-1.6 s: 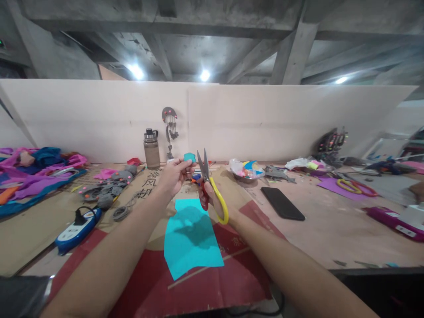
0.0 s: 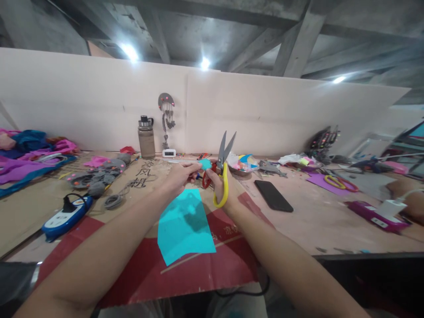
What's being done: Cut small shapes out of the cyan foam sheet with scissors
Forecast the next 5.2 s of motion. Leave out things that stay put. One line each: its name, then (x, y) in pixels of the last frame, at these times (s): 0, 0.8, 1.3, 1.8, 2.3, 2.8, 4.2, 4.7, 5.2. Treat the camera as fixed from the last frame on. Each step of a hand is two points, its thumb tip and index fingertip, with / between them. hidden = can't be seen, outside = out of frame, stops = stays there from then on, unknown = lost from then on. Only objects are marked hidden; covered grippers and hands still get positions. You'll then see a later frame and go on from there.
scissors with yellow and red handles: (221, 170) (221, 169) (221, 168) (213, 170) (204, 173) stops
small cyan foam piece: (205, 164) (203, 163) (205, 167) (192, 156) (191, 155) (191, 155) stops
left hand: (206, 165)/(202, 170) (204, 165)/(200, 168) (205, 160)/(202, 168) (194, 155)/(189, 159) (191, 154)/(188, 158) (191, 154)/(188, 158) (191, 152)/(188, 157) (194, 152)/(189, 157) (197, 153)/(191, 158)

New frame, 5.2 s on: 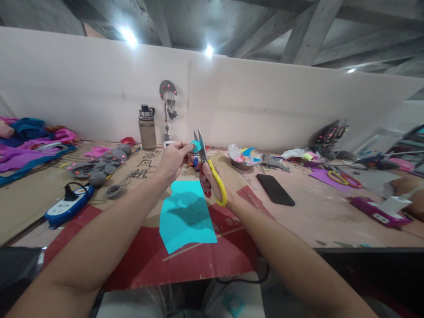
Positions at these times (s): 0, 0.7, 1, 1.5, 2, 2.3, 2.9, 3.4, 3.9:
left hand: (199, 144)/(193, 149) (203, 150)/(198, 157) (205, 150)/(198, 158) (198, 147)/(191, 149) (193, 146)/(186, 147) (195, 149)/(189, 148) (196, 149)/(189, 147) (193, 145)/(188, 144) (194, 144)/(189, 144)
right hand: (199, 164)/(202, 173) (205, 160)/(205, 177) stops

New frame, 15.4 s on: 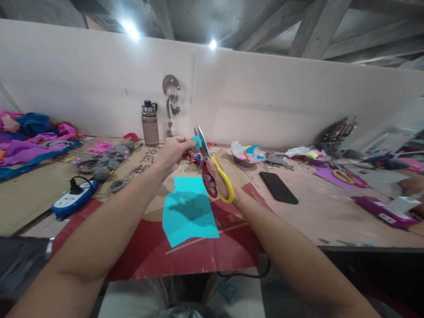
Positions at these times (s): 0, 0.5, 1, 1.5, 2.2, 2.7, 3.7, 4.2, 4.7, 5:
left hand: (201, 142)/(195, 146) (204, 143)/(196, 150) (197, 140)/(187, 141) (195, 139)/(188, 141) (193, 140)/(187, 144) (195, 140)/(187, 143) (194, 138)/(186, 142) (194, 139)/(190, 143) (200, 142)/(192, 147) (203, 143)/(193, 149)

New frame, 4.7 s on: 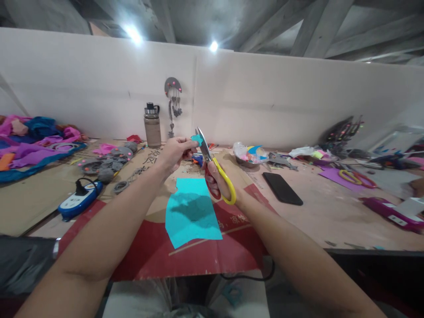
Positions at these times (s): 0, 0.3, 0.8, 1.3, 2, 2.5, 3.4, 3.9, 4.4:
left hand: (202, 143)/(195, 148) (206, 144)/(196, 150) (205, 143)/(197, 149) (199, 141)/(191, 140) (194, 144)/(185, 145) (193, 144)/(185, 146) (194, 141)/(188, 143) (196, 140)/(190, 143) (200, 141)/(191, 146)

